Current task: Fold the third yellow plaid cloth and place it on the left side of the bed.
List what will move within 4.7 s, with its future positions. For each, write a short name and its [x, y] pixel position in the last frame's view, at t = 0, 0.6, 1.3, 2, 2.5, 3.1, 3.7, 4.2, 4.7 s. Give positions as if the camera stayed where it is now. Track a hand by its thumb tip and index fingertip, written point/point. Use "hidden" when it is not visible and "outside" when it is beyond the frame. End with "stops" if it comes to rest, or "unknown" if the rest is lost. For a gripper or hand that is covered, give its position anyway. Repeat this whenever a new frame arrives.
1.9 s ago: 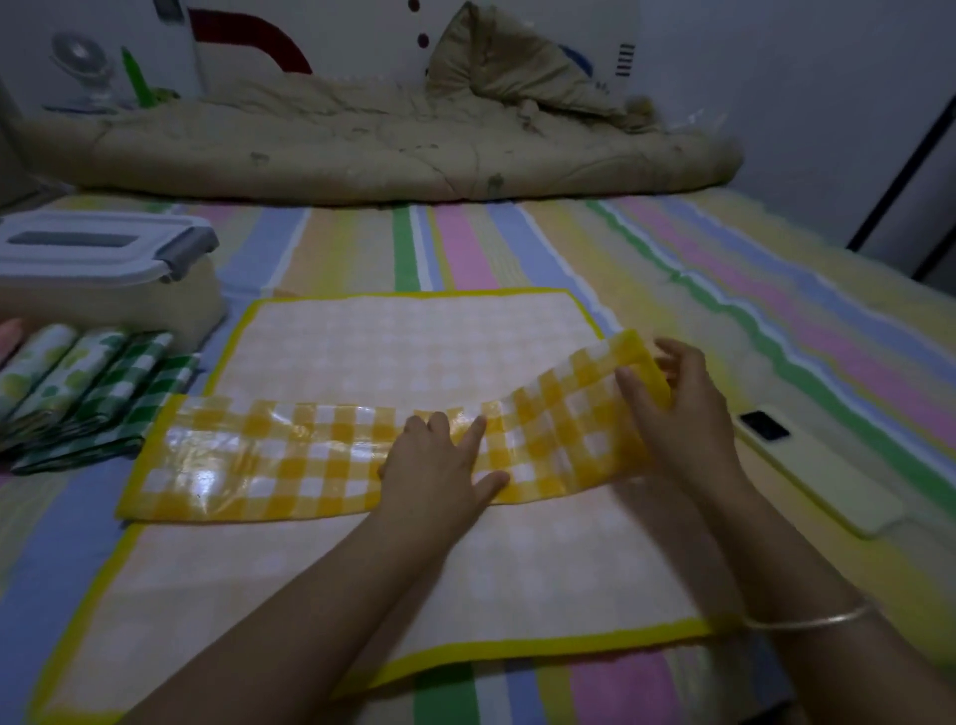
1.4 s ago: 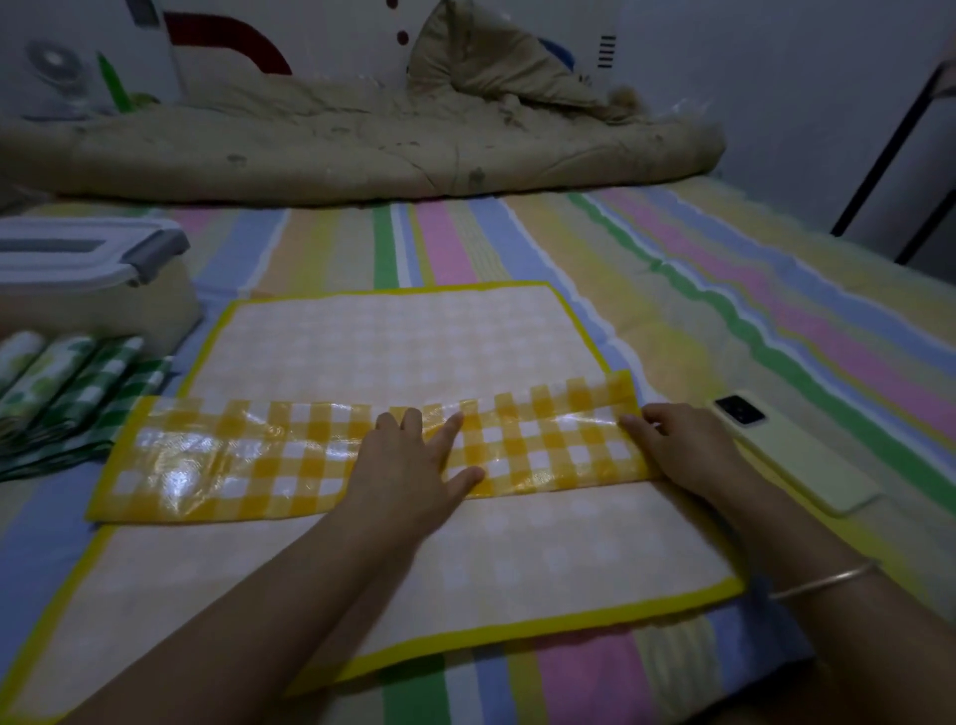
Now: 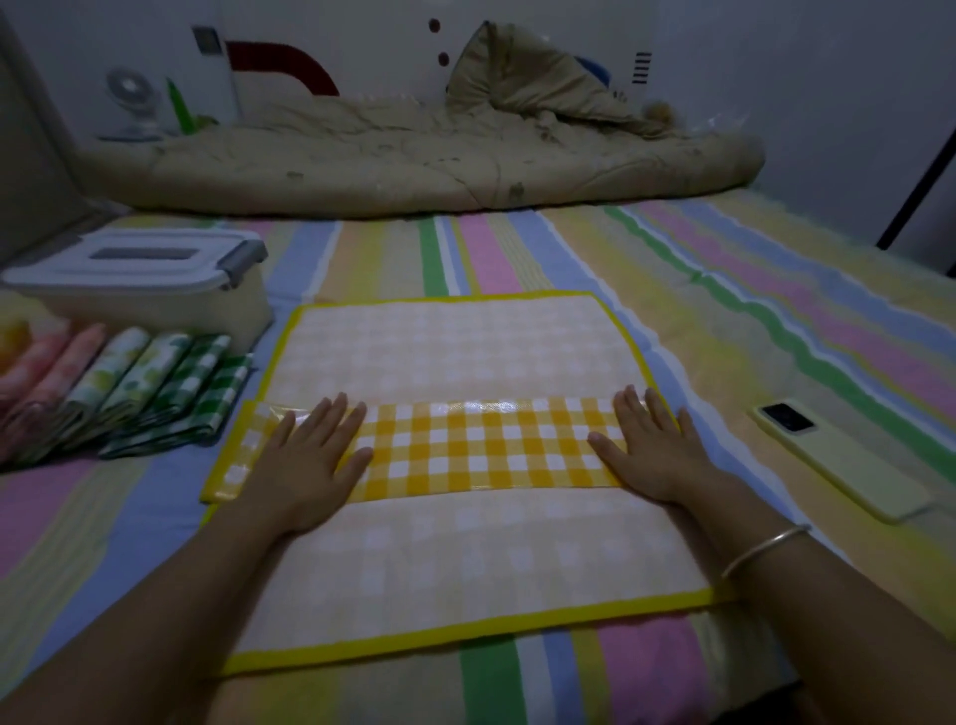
yellow plaid cloth: [456, 447] [455, 443] [514, 446] [421, 457] [412, 459] [414, 462] [411, 472] [427, 468] [426, 463]
left hand: [364, 449]/[359, 400] [414, 460]/[440, 428] [536, 466]/[504, 434] [243, 414]/[292, 454] [312, 450]/[297, 446] [419, 446]/[420, 405] [404, 468]/[397, 425] [400, 468]/[401, 416] [413, 503]/[407, 421]
right hand: [591, 433]/[618, 392] [572, 478]/[548, 500] [655, 388]/[641, 389] [414, 504]/[385, 435] [421, 416]/[421, 390] [432, 447]/[428, 405] [428, 447]/[428, 405] [528, 407]/[544, 417] [520, 413]/[534, 446]

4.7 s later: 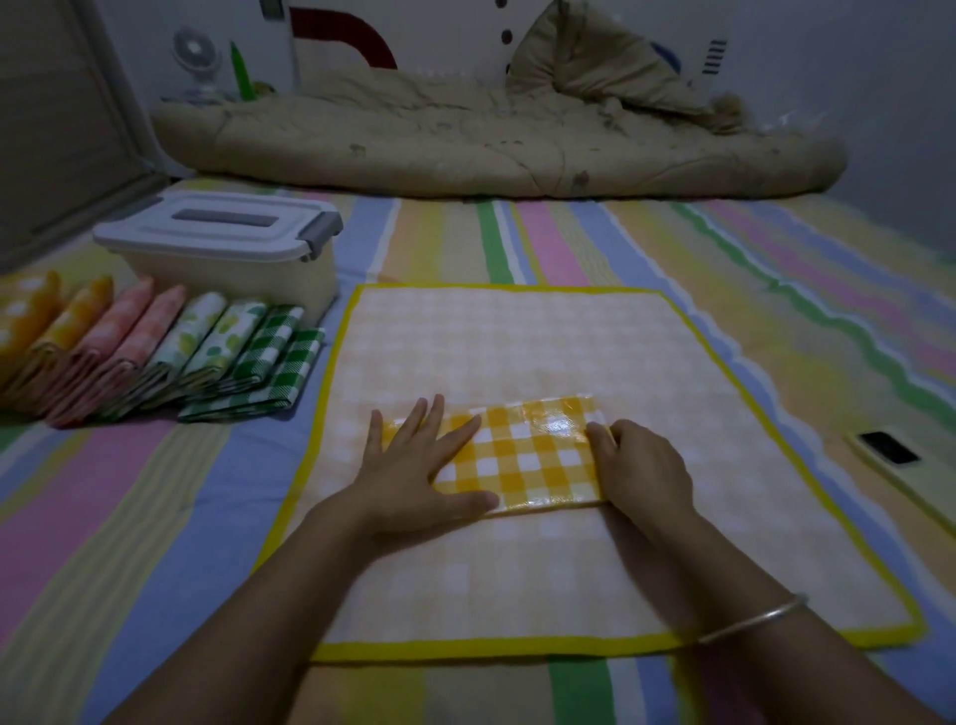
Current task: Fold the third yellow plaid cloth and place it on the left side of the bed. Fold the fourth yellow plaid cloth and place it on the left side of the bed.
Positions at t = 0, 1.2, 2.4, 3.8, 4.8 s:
yellow plaid cloth: [497, 457] [427, 468] [282, 296] [22, 355] [55, 337]
left hand: [494, 500]/[478, 412] [366, 394]/[383, 370] [271, 353]/[248, 306] [41, 408]/[12, 351] [65, 407]/[16, 355]
right hand: [598, 416]/[607, 451] [389, 439]/[424, 395] [293, 295]/[302, 271] [167, 418]/[169, 349] [249, 406]/[201, 338]

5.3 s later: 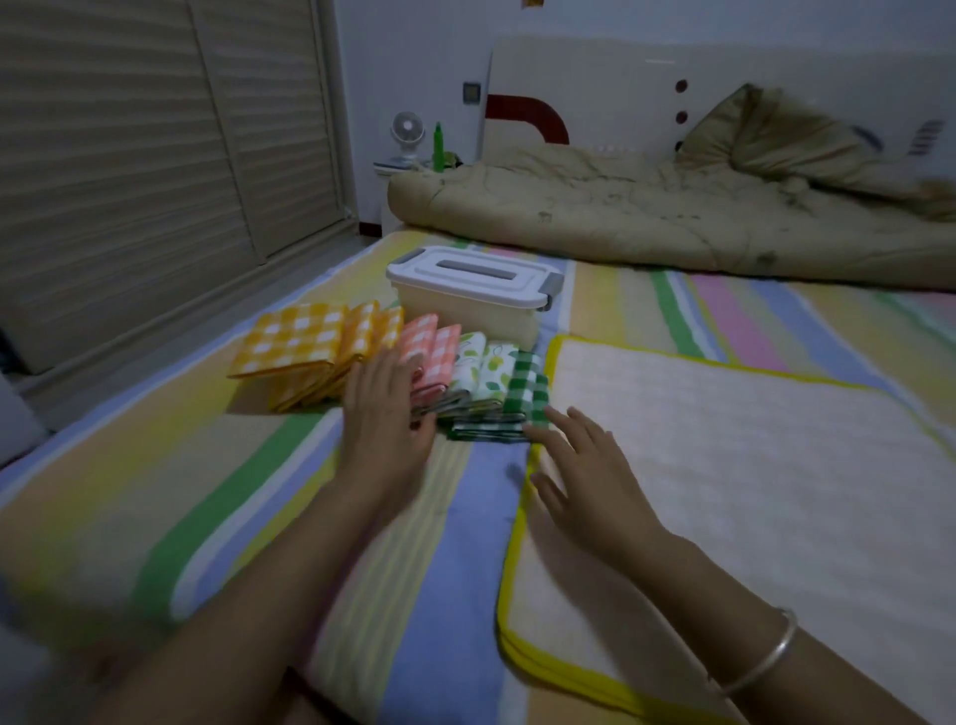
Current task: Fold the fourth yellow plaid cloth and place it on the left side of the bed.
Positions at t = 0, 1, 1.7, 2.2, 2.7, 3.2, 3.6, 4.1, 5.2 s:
yellow plaid cloth: [732, 486] [732, 486] [734, 479] [736, 490] [703, 461] [693, 468] [700, 493] [694, 488] [711, 485]
left hand: [427, 412]/[415, 360] outside/[789, 617] [793, 691]/[812, 646] [838, 707]/[818, 661] [742, 511]/[692, 486] [719, 488]/[694, 468] [718, 522]/[695, 504] [705, 504]/[695, 474] [601, 510]/[595, 463]
right hand: [531, 468]/[523, 426] outside/[805, 646] outside/[849, 666] outside [863, 558]/[927, 555] [859, 489]/[881, 494] [845, 534]/[865, 546] [816, 514]/[832, 518] [803, 558]/[759, 493]

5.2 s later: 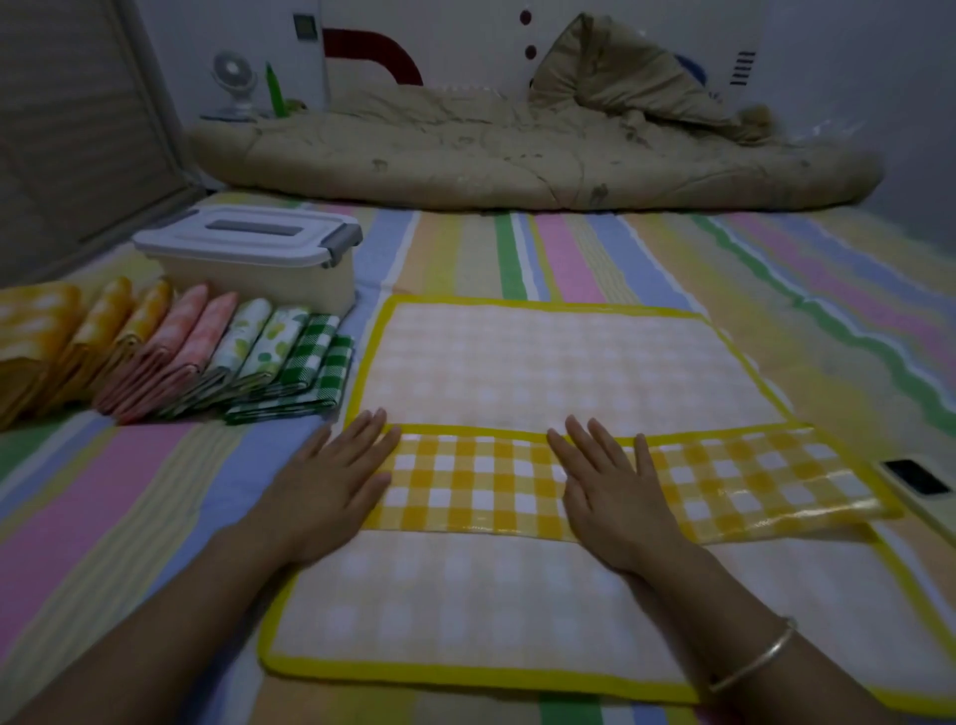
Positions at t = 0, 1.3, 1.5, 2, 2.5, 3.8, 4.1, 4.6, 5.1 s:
yellow plaid cloth: [556, 419] [548, 426] [553, 427] [526, 436] [533, 430] [537, 443] stops
left hand: [385, 472]/[396, 423] [552, 484]/[547, 447] [548, 407]/[541, 400] [542, 423]/[545, 390] [542, 423]/[546, 390] [449, 399]/[481, 351] [436, 441]/[442, 429] [446, 448]/[454, 428] [446, 424]/[461, 411]
right hand: [575, 478]/[552, 423] [688, 404]/[699, 440] [625, 361]/[618, 362] [558, 335]/[549, 304] [567, 289]/[572, 287] [602, 435]/[573, 401] [588, 436]/[578, 420] [591, 432]/[589, 421] [591, 436]/[585, 423]

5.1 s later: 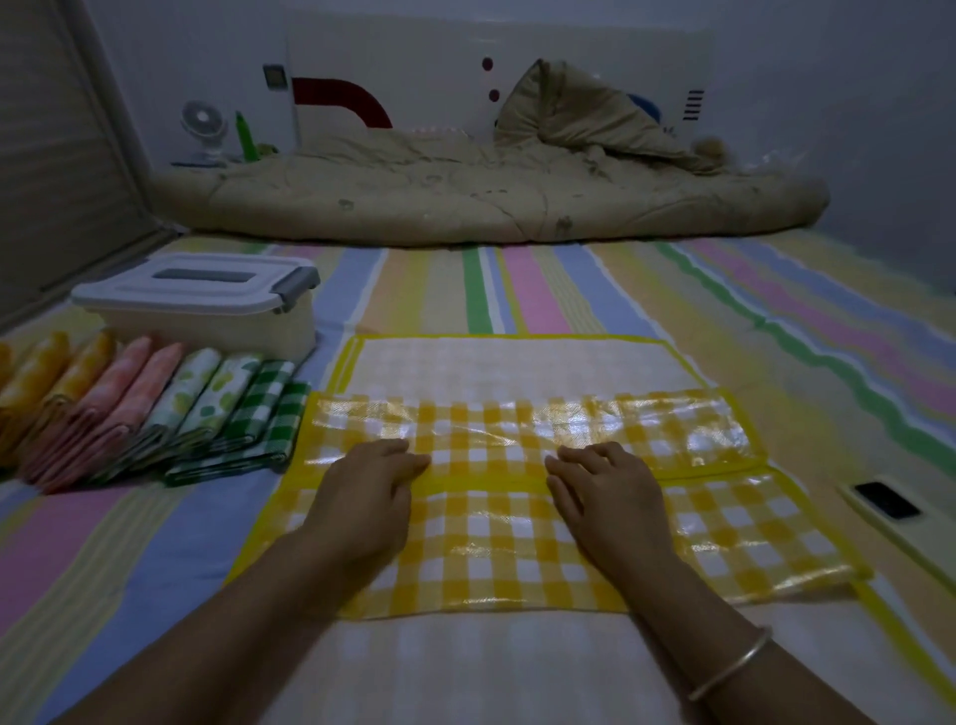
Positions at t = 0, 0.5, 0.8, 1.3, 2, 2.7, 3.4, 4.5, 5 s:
yellow plaid cloth: [508, 486] [523, 489] [519, 490] [516, 496] [517, 494] [516, 493] [540, 526] [528, 511] [530, 512]
left hand: [406, 471]/[424, 456] [496, 460]/[497, 412] [497, 464]/[494, 419] [496, 462]/[493, 414] [378, 418]/[372, 401] [485, 618]/[512, 564] [480, 592]/[504, 610] [478, 462]/[483, 456] [527, 499]/[519, 447]
right hand: [558, 476]/[553, 462] [570, 436]/[559, 440] [501, 440]/[499, 400] [633, 415]/[663, 388] [537, 449]/[539, 407] [533, 449]/[508, 437] [494, 481]/[511, 539] [539, 487]/[528, 442] [543, 498]/[526, 446]

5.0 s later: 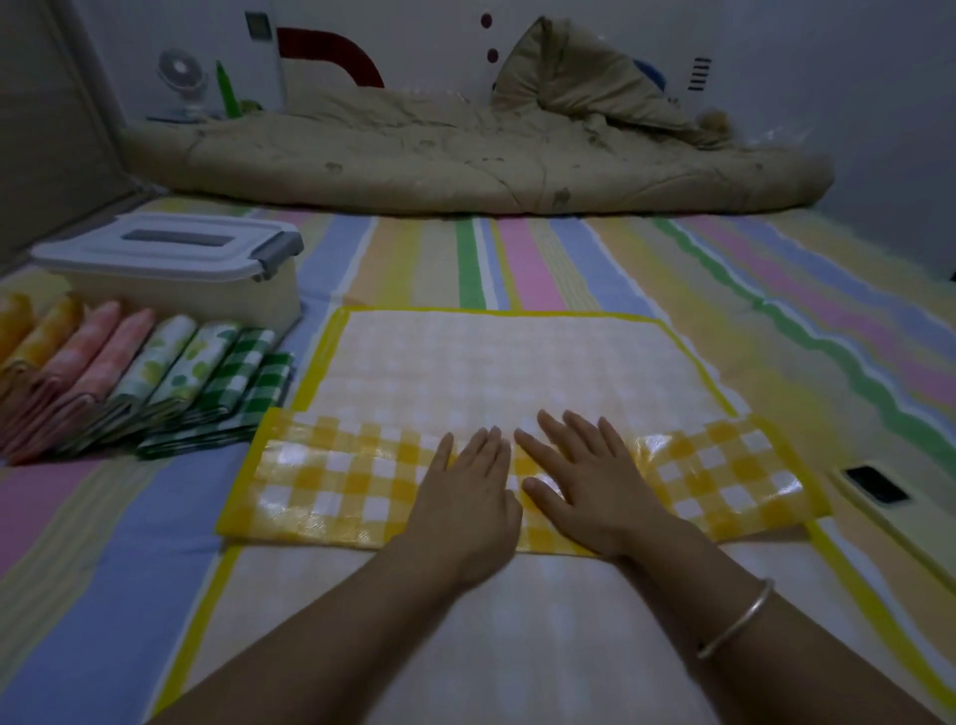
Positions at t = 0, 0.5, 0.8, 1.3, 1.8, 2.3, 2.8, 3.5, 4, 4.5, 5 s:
yellow plaid cloth: [520, 490] [519, 495] [505, 496] [521, 490] [521, 494] [519, 492] [518, 498] [541, 493] [402, 494] [403, 496] [414, 507]
left hand: [517, 478]/[510, 425] [495, 498]/[509, 438] [335, 484]/[353, 429] [513, 507]/[501, 462] [512, 509]/[501, 441] [508, 524]/[515, 448] [512, 533]/[513, 451] [552, 516]/[548, 475] [258, 450]/[287, 470] [295, 492]/[265, 459] [409, 479]/[418, 426]
right hand: [533, 477]/[517, 424] [526, 494]/[525, 455] [532, 497]/[521, 436] [530, 499]/[519, 438] [645, 455]/[659, 412] [636, 498]/[623, 521] [650, 518]/[639, 512] [594, 443]/[589, 379] [403, 543]/[401, 460] [431, 474]/[430, 422] [422, 491]/[425, 437]

